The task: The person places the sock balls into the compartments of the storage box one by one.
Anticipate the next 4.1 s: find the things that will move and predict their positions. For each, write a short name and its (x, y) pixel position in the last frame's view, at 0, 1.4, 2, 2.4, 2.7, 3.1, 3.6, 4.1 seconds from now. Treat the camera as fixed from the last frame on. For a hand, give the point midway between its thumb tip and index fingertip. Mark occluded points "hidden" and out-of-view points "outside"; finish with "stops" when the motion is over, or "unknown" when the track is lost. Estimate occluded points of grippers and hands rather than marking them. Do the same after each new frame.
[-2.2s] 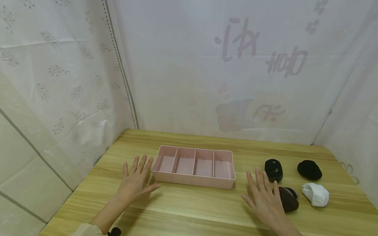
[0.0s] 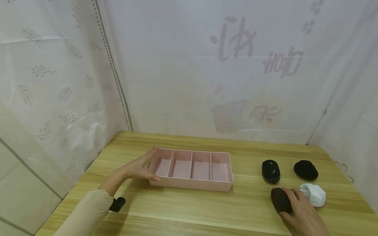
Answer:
brown striped sock ball: (282, 200) (221, 165) (220, 165) (219, 165) (219, 168) stops
right hand: (278, 203) (217, 166) (216, 167) (216, 168) (216, 170) (216, 173) (215, 169) (242, 168)

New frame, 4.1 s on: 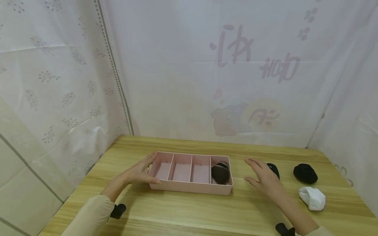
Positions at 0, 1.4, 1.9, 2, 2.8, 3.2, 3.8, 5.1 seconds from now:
white sock ball: (312, 199) (310, 197) (310, 196) (310, 196) (301, 186) (272, 172) (223, 161) (199, 168)
right hand: (242, 171) (303, 197) (306, 197) (306, 197) (299, 186) (269, 173) (219, 162) (192, 168)

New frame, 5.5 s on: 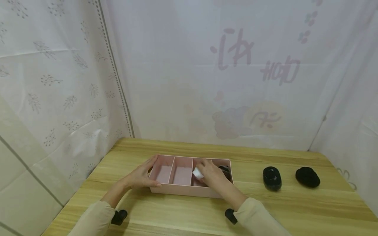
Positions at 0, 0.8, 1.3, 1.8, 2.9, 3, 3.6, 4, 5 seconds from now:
right hand: (194, 175) (195, 177) (198, 174) (233, 167) (267, 171) (268, 172) (268, 174) (267, 175) (265, 177)

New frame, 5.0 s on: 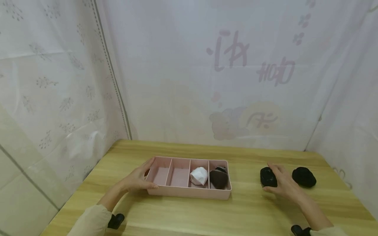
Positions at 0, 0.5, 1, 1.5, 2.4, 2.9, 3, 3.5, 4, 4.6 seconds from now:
black sock ball with light markings: (269, 178) (269, 178) (269, 178) (269, 179) (268, 178) (268, 178) (268, 178) (268, 179) (266, 174) (253, 167)
right hand: (262, 177) (262, 177) (261, 178) (259, 178) (261, 177) (261, 178) (261, 178) (261, 178) (259, 174) (246, 166)

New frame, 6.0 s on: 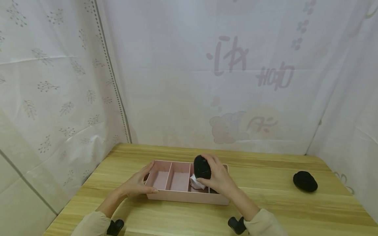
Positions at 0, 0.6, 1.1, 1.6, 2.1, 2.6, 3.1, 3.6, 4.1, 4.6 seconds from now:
black sock ball with light markings: (203, 168) (188, 167) (181, 172) (178, 173) (177, 175) (177, 176) (177, 178) stops
right hand: (195, 168) (179, 168) (172, 172) (170, 173) (168, 175) (168, 176) (168, 178) (169, 180) stops

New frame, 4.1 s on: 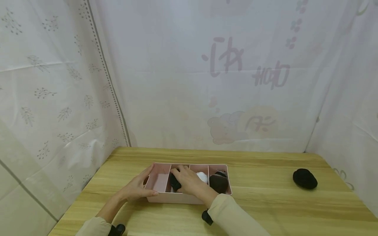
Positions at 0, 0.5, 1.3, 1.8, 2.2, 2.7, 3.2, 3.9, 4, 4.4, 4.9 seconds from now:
right hand: (169, 183) (169, 184) (169, 183) (175, 176) (189, 171) (214, 166) (245, 165) (282, 170) (285, 171) (294, 174) (297, 177)

